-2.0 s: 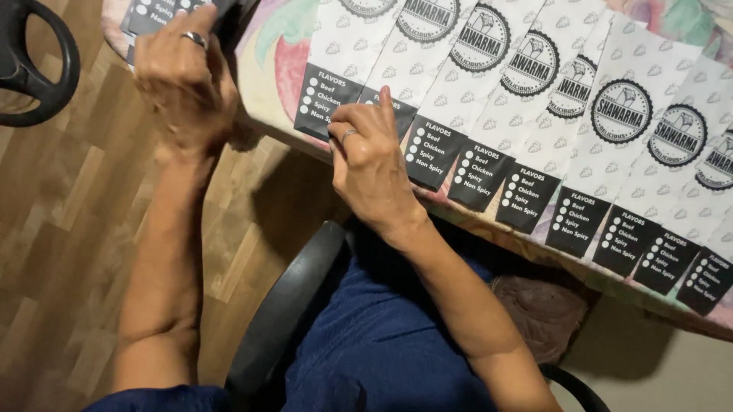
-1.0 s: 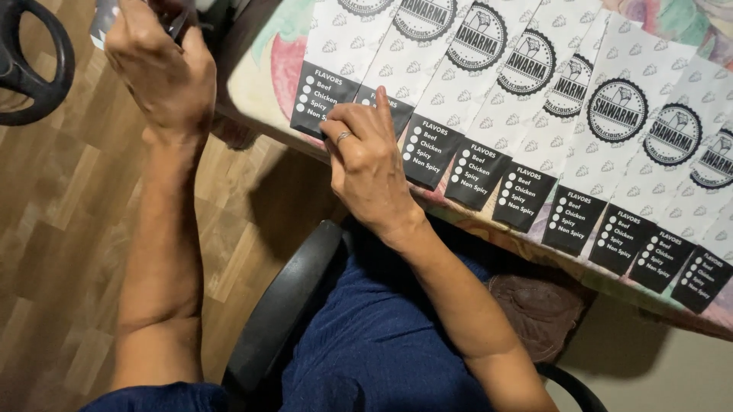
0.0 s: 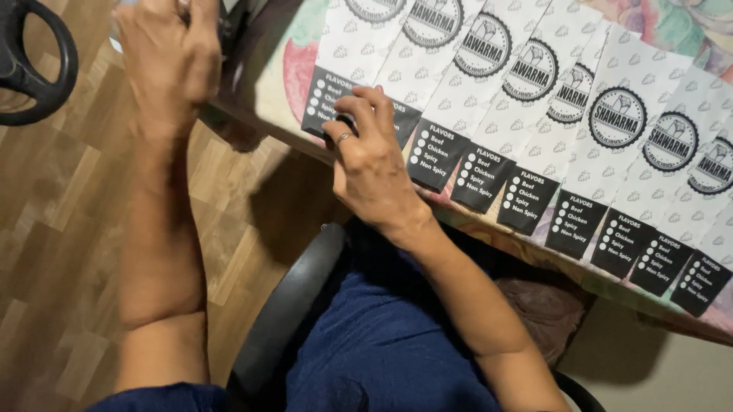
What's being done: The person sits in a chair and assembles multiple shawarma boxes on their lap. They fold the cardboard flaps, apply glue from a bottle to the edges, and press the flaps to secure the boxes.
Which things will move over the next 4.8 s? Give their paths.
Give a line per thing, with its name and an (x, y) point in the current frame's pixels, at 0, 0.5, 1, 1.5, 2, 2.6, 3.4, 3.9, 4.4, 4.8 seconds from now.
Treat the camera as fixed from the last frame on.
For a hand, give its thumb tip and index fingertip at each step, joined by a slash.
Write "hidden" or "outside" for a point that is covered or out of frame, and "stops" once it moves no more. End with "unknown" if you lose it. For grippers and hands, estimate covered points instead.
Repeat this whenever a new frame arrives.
white and black shawarma paper pouch: (229, 9) outside outside (277, 17) (302, 21) (292, 9) (297, 13) (306, 9) (339, 51) hidden
left hand: outside/(176, 41) (301, 54)/(228, 28) (254, 33)/(229, 7) (221, 32)/(224, 18) (274, 73)/(280, 50) (247, 109)/(251, 89) (257, 92)/(249, 93) (247, 92)/(254, 84) (299, 142)/(273, 128) (511, 220)/(541, 198)
right hand: (345, 138)/(328, 128) outside outside (336, 50)/(322, 42) (318, 138)/(320, 103) (278, 125)/(281, 107) (276, 107)/(282, 114) (289, 114)/(284, 107) (456, 192)/(442, 166) outside

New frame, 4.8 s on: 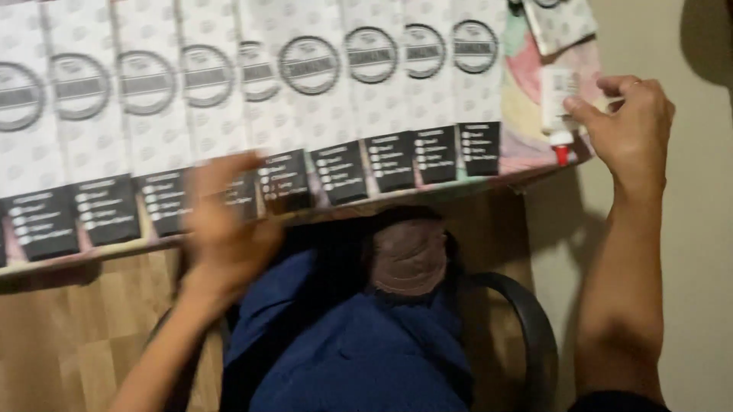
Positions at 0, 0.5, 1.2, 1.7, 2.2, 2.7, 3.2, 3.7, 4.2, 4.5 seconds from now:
white glue bottle with red nozzle: (559, 103) (615, 103) (577, 160) (567, 161) (564, 161) (551, 160) (551, 159) (605, 170) (535, 160) (509, 162)
left hand: (259, 194)/(253, 163) (479, 149)/(475, 149) (458, 179)/(475, 146) (479, 180)/(474, 148) (480, 175)/(477, 148) (459, 153)/(477, 146) (451, 156)/(476, 144) (456, 155)/(482, 139) (429, 168)/(428, 148) (423, 181)/(425, 154)
right hand: (569, 101)/(598, 85) (583, 127)/(613, 108) (557, 173)/(596, 166) (551, 174)/(585, 168) (548, 173)/(582, 165) (535, 176)/(572, 159) (539, 172)/(574, 159) (593, 181)/(623, 175) (525, 175)/(558, 161) (492, 179)/(526, 167)

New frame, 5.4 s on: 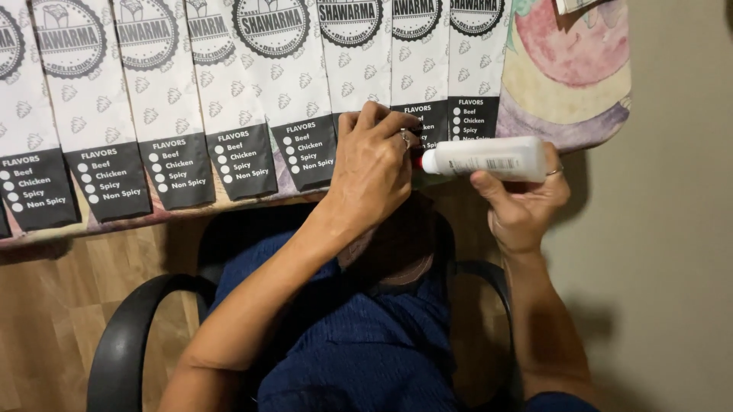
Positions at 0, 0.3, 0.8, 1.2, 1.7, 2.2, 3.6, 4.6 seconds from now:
white glue bottle with red nozzle: (484, 159) (540, 161) (497, 154) (438, 161) (480, 160) (439, 164) (424, 169) (437, 167)
left hand: (403, 149)/(411, 145) (403, 152)/(411, 148) (361, 167)/(352, 148) (358, 190)/(357, 150) (360, 170)/(353, 151) (333, 159)/(351, 161) (299, 178)/(292, 166) (232, 163)/(239, 161)
right hand: (478, 171)/(522, 144) (536, 168)/(570, 153) (494, 165)/(541, 135) (429, 173)/(462, 153) (472, 172)/(520, 140) (428, 177)/(465, 156) (417, 181)/(476, 140) (431, 179)/(481, 149)

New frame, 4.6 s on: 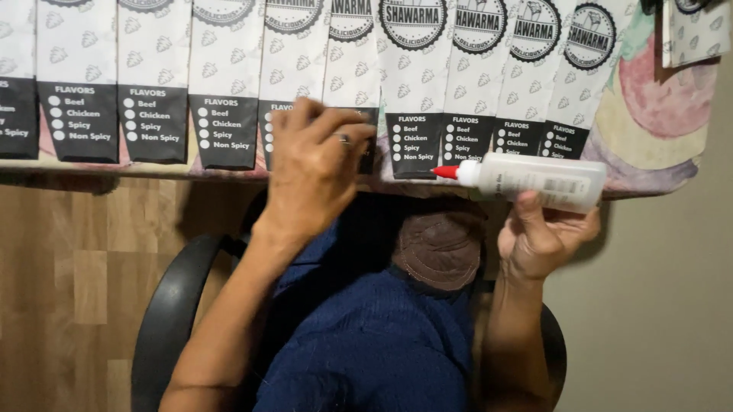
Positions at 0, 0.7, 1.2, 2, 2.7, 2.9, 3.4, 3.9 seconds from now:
white glue bottle with red nozzle: (534, 181) (410, 169) (461, 171) (474, 172) (327, 157) (355, 157) (353, 163) (396, 160)
left hand: (362, 137)/(371, 137) (343, 193)/(347, 155) (342, 170)/(337, 155) (280, 136)/(297, 140) (271, 187)/(260, 158) (272, 180)/(260, 157) (271, 168)/(263, 156) (237, 150)/(249, 150)
right hand: (524, 191)/(585, 173) (403, 182)/(434, 163) (447, 183)/(492, 163) (459, 180)/(504, 160) (317, 173)/(344, 150) (343, 169)/(371, 146) (344, 177)/(371, 156) (384, 172)/(419, 151)

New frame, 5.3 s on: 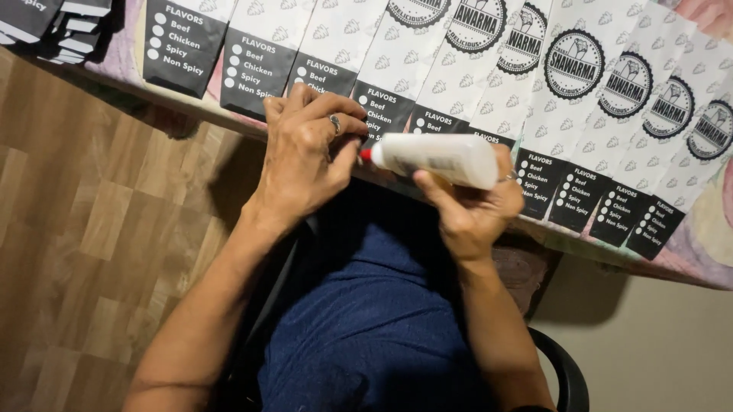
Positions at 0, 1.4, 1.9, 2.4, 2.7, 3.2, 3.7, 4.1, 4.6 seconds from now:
white glue bottle with red nozzle: (435, 158) (369, 119) (373, 126) (410, 133) (347, 105) (259, 70) (316, 92) (273, 83) (282, 73)
left hand: (354, 142)/(361, 139) (289, 135)/(295, 109) (292, 118)/(298, 108) (246, 97)/(259, 82) (234, 98)/(230, 91) (224, 118)/(229, 91) (234, 98)/(231, 91) (193, 98)/(229, 87) (146, 79)/(150, 68)
right hand: (423, 171)/(461, 154) (354, 136)/(387, 104) (362, 140)/(388, 119) (402, 143)/(438, 128) (342, 123)/(372, 93) (250, 102)/(273, 67) (312, 116)/(338, 81) (265, 113)/(293, 73) (280, 97)/(312, 61)

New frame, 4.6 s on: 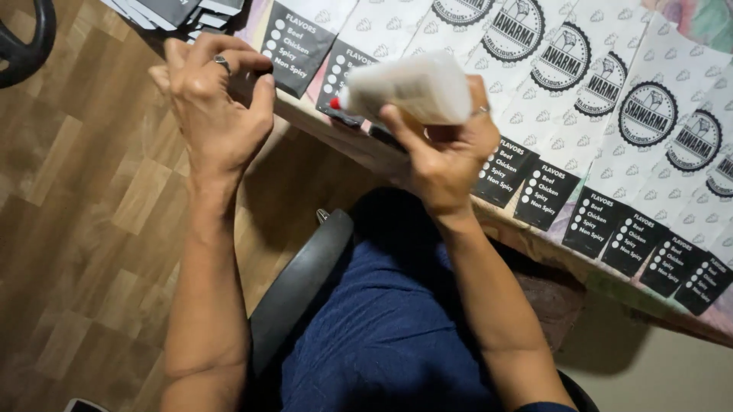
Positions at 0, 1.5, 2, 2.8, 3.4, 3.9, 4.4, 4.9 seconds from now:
white glue bottle with red nozzle: (405, 90) (358, 58) (325, 48) (674, 157) outside outside stops
left hand: (262, 76)/(268, 68) (276, 78)/(273, 54) (263, 58)/(270, 57) (257, 75)/(270, 66) (653, 275)/(667, 270) (727, 297)/outside (709, 304)/(712, 298) (699, 283)/(686, 284)
right hand: (390, 110)/(426, 82) (338, 80)/(365, 69) (305, 76)/(335, 49) (694, 176)/(693, 144) outside (730, 305)/outside outside outside

